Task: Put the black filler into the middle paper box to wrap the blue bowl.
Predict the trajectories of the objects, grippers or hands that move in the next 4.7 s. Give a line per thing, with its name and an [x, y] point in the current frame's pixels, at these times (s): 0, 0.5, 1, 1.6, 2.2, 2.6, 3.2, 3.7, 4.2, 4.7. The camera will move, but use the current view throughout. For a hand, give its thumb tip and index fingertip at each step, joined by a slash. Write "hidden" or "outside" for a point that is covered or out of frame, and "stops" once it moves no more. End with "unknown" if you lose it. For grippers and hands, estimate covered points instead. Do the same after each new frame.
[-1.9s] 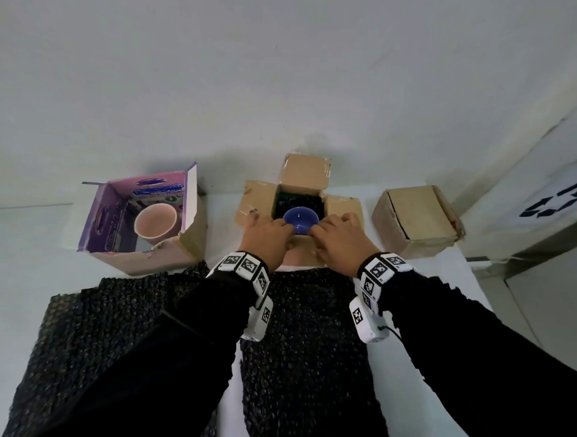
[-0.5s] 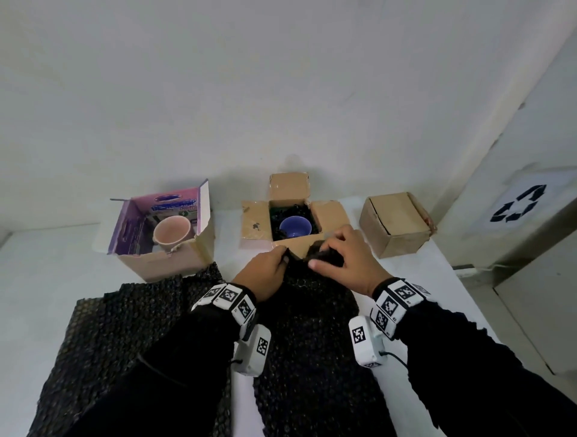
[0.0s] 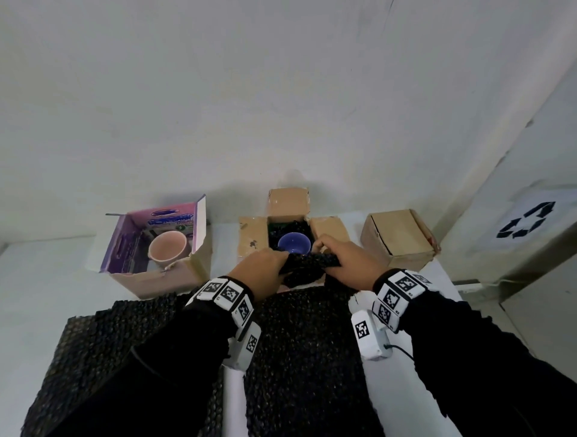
black bubble wrap sheet: [307, 268] [306, 233] [287, 224] [284, 235] [279, 231] [278, 229] [277, 227] [274, 228] [275, 228] [284, 229]
left hand: [288, 269]/[286, 265] [286, 227]/[288, 229] [275, 241]/[272, 243] [276, 251]/[273, 250] [278, 244]/[267, 256] [276, 251]/[269, 256] [290, 261]/[268, 255] [288, 264]/[266, 259] [286, 266]/[264, 268] [287, 264]/[268, 258]
right hand: [324, 268]/[315, 256] [316, 240]/[311, 229] [297, 210]/[299, 208] [292, 236]/[285, 230] [287, 230]/[286, 230] [296, 237]/[290, 230] [306, 233]/[292, 222] [295, 241]/[282, 230] [292, 237]/[283, 229] [308, 245]/[300, 241]

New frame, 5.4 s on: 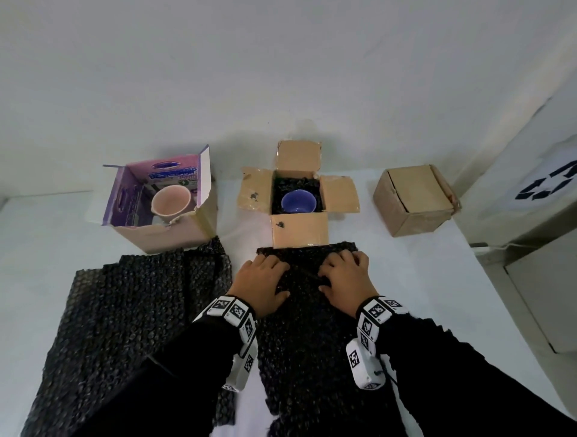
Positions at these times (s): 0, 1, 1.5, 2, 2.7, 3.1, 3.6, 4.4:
small brown cardboard box with flaps: [298, 200] [298, 200] [298, 200] [298, 200] [298, 200] [299, 187] [303, 186] [305, 182]
black bubble wrap sheet: [311, 329] [299, 233] [311, 240] [309, 220] [309, 187] [317, 196] [323, 196] [327, 185]
left hand: [291, 292]/[289, 264] [282, 207]/[273, 178] [287, 238]/[290, 227] [310, 227]/[296, 227] [285, 181]/[279, 183] [305, 219]/[310, 215] [313, 223]/[306, 216] [302, 221]/[296, 212]
right hand: [318, 287]/[319, 274] [318, 240]/[320, 235] [319, 255]/[315, 238] [313, 223]/[320, 219] [330, 181]/[322, 181] [328, 176]/[321, 184] [326, 194]/[327, 199] [323, 221]/[321, 211]

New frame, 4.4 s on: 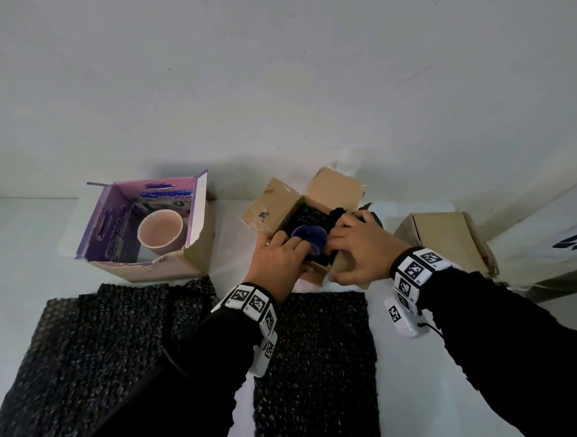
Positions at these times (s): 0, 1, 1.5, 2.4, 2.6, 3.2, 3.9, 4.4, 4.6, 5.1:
small brown cardboard box with flaps: [313, 232] [308, 235] [306, 234] [299, 236] [298, 240] [293, 242] [297, 239] [296, 240] [299, 240] [299, 262]
black bubble wrap sheet: [339, 223] [335, 226] [329, 223] [321, 255] hidden hidden hidden hidden hidden hidden
left hand: [306, 268]/[301, 257] [314, 271]/[307, 263] [314, 271]/[308, 264] [296, 275]/[290, 266] [296, 279]/[288, 267] [292, 281]/[287, 271] [286, 239]/[287, 234] [290, 263]/[289, 226] [292, 260]/[288, 236] [296, 261]/[292, 252]
right hand: [330, 276]/[329, 259] [335, 232]/[335, 236] [334, 222]/[335, 212] [301, 278]/[304, 261] [307, 275]/[305, 263] [310, 274]/[314, 269] [314, 243]/[306, 228] [321, 244]/[317, 237] [321, 245]/[317, 236] [347, 254]/[346, 244]

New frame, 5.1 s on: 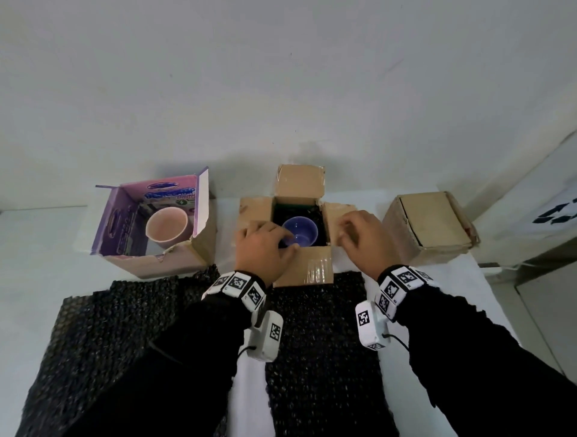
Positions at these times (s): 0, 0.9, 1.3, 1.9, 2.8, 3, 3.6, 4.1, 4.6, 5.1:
black bubble wrap sheet: [326, 358] [337, 370] [302, 264] [302, 165] [293, 206] [293, 206] [293, 206] [297, 210] [294, 225] [300, 227]
left hand: [296, 243]/[291, 236] [325, 321]/[316, 261] [284, 216]/[264, 206] [255, 185]/[251, 159] [290, 244]/[276, 250] [284, 242]/[285, 231] [276, 238]/[286, 233] [283, 262]/[272, 248] [292, 279]/[281, 269] [268, 192]/[254, 177]
right hand: [342, 233]/[340, 225] [351, 293]/[342, 288] [353, 197]/[347, 189] [338, 168]/[350, 143] [306, 262]/[320, 255] [309, 243]/[315, 249] [321, 238]/[318, 237] [303, 263]/[326, 256] [295, 264]/[324, 261] [319, 192]/[328, 191]

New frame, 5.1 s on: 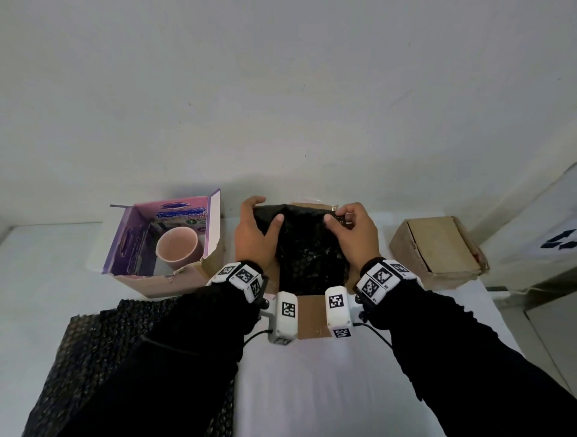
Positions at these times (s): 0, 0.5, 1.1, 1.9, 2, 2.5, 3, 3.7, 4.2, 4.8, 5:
small brown cardboard box with flaps: [312, 275] [312, 275] [312, 275] [314, 275] [318, 278] [327, 298] [300, 294] [301, 279] [295, 285] [306, 308] [309, 308]
black bubble wrap sheet: [307, 249] [311, 259] [307, 268] [308, 269] [310, 269] [311, 268] [296, 267] [297, 268] [306, 263] [310, 264] [311, 264]
left hand: [279, 216]/[265, 201] [292, 259]/[295, 229] [291, 261]/[286, 262] [294, 261]/[284, 264] [303, 259]/[284, 265] [293, 275]/[284, 273] [285, 314]/[274, 293] [286, 306]/[279, 286] [286, 303]/[277, 293] [289, 305]/[296, 291] [288, 309]/[291, 300]
right hand: [328, 216]/[337, 216] [337, 251]/[327, 229] [322, 261]/[315, 250] [333, 270]/[332, 263] [328, 273]/[336, 268] [335, 277]/[339, 279] [304, 275]/[280, 258] [301, 272]/[288, 257] [298, 295]/[310, 291] [323, 309]/[329, 293] [326, 306]/[330, 294]

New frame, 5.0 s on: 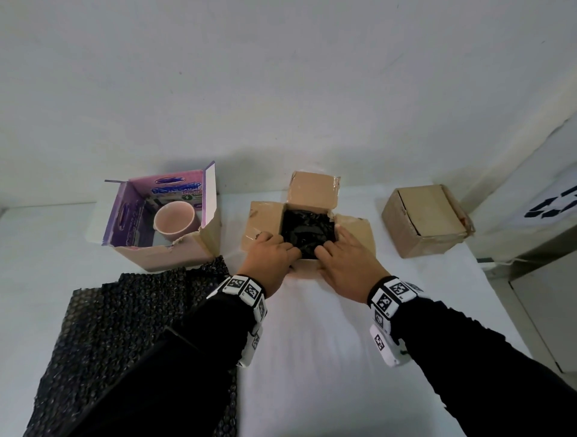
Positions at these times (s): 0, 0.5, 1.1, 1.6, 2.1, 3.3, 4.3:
black bubble wrap sheet: [307, 232] [304, 236] [299, 237] [298, 238] [295, 239] [298, 229] [303, 233]
left hand: [286, 275]/[288, 266] [314, 275]/[301, 261] [289, 248]/[292, 228] [287, 247]/[295, 226] [286, 237]/[274, 233] [273, 270]/[271, 267] [274, 239]/[235, 218]
right hand: [322, 270]/[325, 259] [329, 261]/[331, 257] [314, 238]/[314, 225] [309, 236]/[308, 229] [308, 231]/[306, 221] [315, 259]/[310, 251] [347, 249]/[371, 230]

